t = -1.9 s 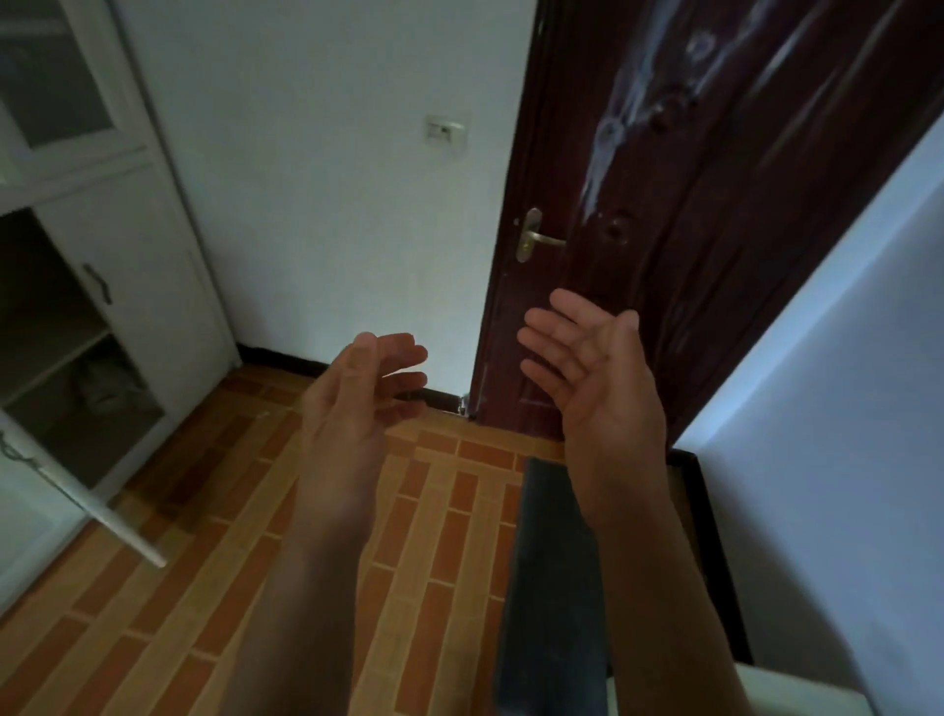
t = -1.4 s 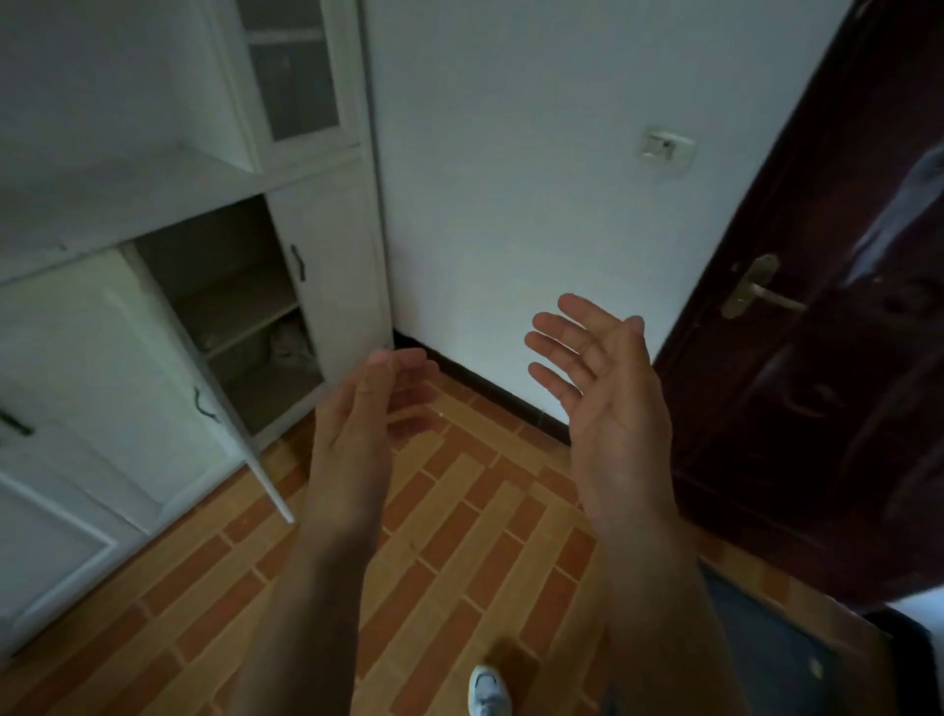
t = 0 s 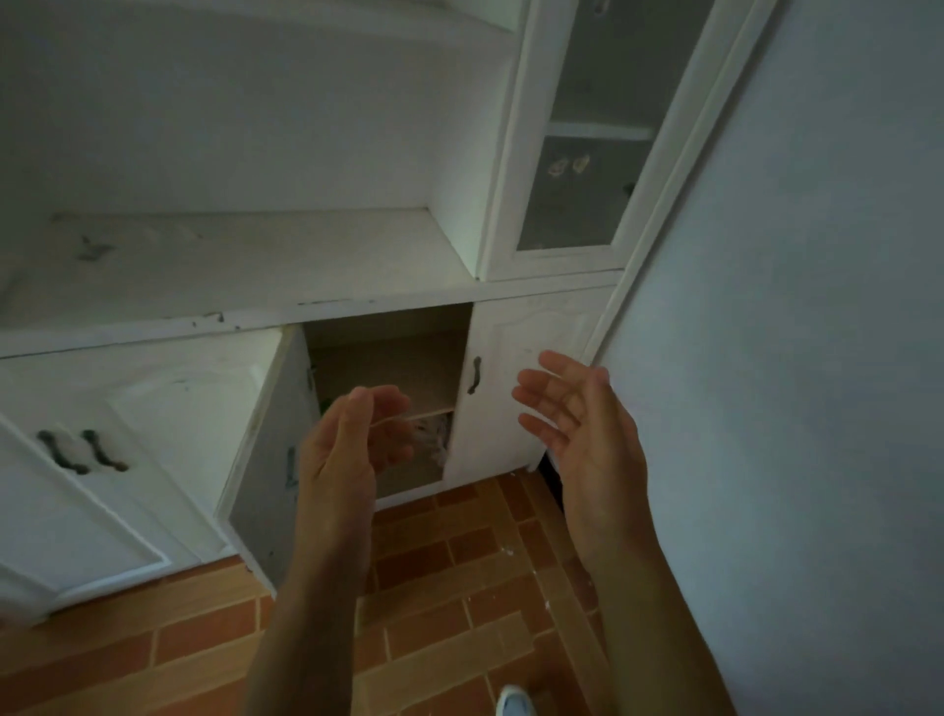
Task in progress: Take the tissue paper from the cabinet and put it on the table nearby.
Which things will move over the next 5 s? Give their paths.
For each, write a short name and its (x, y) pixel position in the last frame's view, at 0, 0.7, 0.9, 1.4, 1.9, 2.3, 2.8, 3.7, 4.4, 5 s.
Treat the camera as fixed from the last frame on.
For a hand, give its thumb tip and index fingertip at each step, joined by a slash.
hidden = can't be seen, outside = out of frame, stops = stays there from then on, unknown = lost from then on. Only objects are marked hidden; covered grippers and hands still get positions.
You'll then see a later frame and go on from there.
green pocket tissue pack: (339, 412) (339, 412) (339, 412) (339, 412) (339, 412) (339, 412) (339, 412) (358, 404) (363, 391) (356, 325)
left hand: (357, 397)/(405, 400) (394, 260)/(412, 262) (381, 290)/(400, 290) (349, 350)/(366, 347) (345, 408)/(354, 408) (334, 416)/(347, 413) (337, 406)/(343, 404) (353, 415)/(355, 409) (359, 405)/(360, 399) (355, 334)/(351, 320)
right hand: (594, 367)/(538, 355) (500, 225)/(466, 236) (478, 243)/(444, 257) (426, 316)/(403, 322) (394, 379)/(375, 383) (377, 381)/(362, 384) (356, 385)/(347, 391) (372, 404)/(371, 398) (376, 392)/(376, 382) (381, 316)/(375, 302)

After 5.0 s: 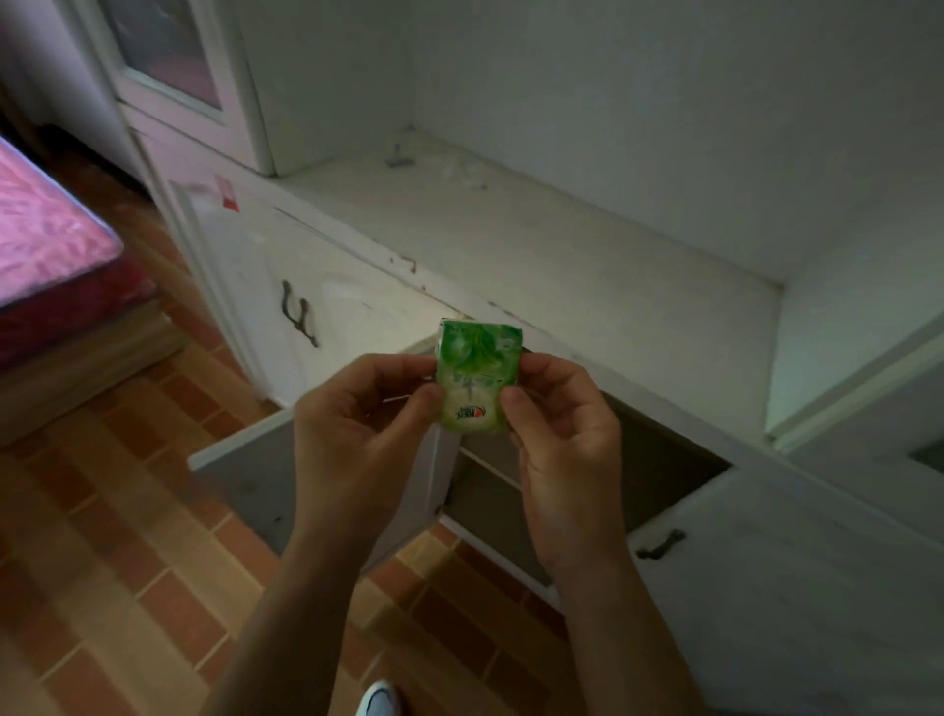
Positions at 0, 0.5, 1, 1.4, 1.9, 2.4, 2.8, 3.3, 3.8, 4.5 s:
green pocket tissue pack: (478, 375) outside hidden hidden hidden hidden hidden hidden hidden hidden

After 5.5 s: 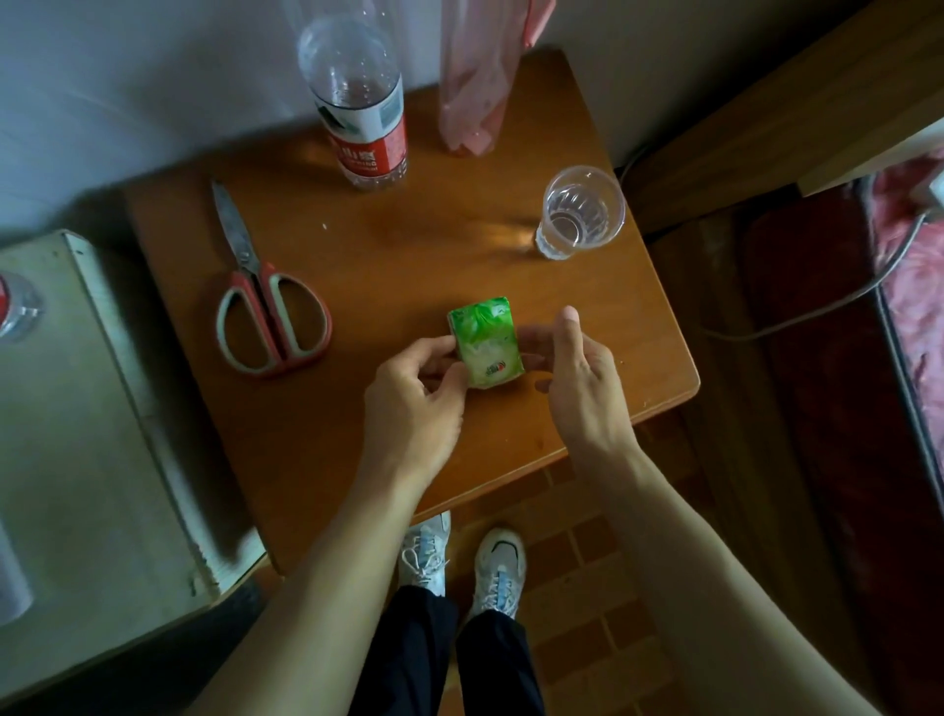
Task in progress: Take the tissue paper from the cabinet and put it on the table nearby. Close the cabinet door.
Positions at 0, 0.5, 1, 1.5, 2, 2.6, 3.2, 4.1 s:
left hand: (463, 360)/(466, 340) (420, 302)/(459, 324) unknown
right hand: (568, 302)/(508, 339) (614, 296)/(541, 306) unknown

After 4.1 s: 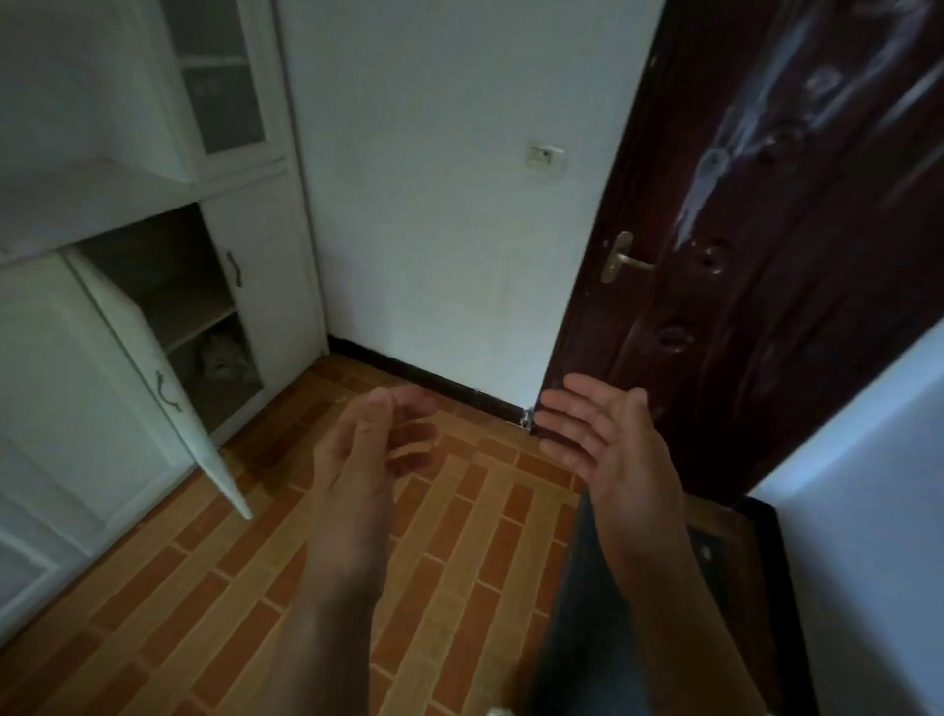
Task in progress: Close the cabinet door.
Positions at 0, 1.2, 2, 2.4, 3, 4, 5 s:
white panelled cabinet door: (155, 376) (155, 376) (155, 376) (155, 376) (145, 346) (168, 314) (177, 307)
left hand: (373, 396)/(429, 401) (135, 207)/(169, 210) (64, 214)/(83, 217) (56, 244)/(72, 244) (124, 311)/(124, 298) (211, 258)/(189, 245) (223, 238)/(210, 230)
right hand: (628, 391)/(563, 383) (300, 163)/(269, 172) (171, 172)/(155, 187) (137, 201)/(130, 214) (117, 301)/(121, 292) (207, 251)/(204, 251) (230, 228)/(232, 229)

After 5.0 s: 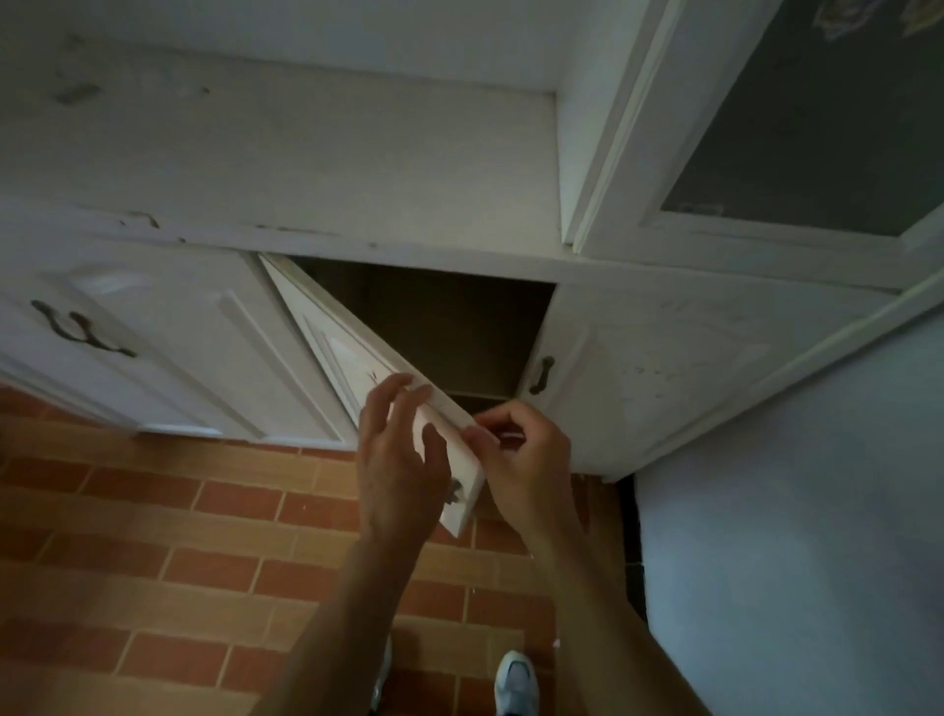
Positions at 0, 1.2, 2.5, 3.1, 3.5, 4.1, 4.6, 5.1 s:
white panelled cabinet door: (376, 387) (433, 482) (440, 414) (437, 397) (437, 404) (436, 406) (433, 395) (432, 392)
left hand: (437, 426)/(431, 391) (467, 484)/(470, 483) (509, 407)/(511, 414) (511, 387)/(509, 391) (510, 392)/(509, 395) (510, 393)/(508, 397) (511, 382)/(510, 384) (511, 382)/(509, 384)
right hand: (461, 426)/(475, 422) (492, 466)/(500, 448) (519, 395)/(546, 380) (523, 376)/(538, 381) (523, 382)/(535, 399) (523, 386)/(536, 405) (523, 375)/(535, 392) (521, 374)/(535, 388)

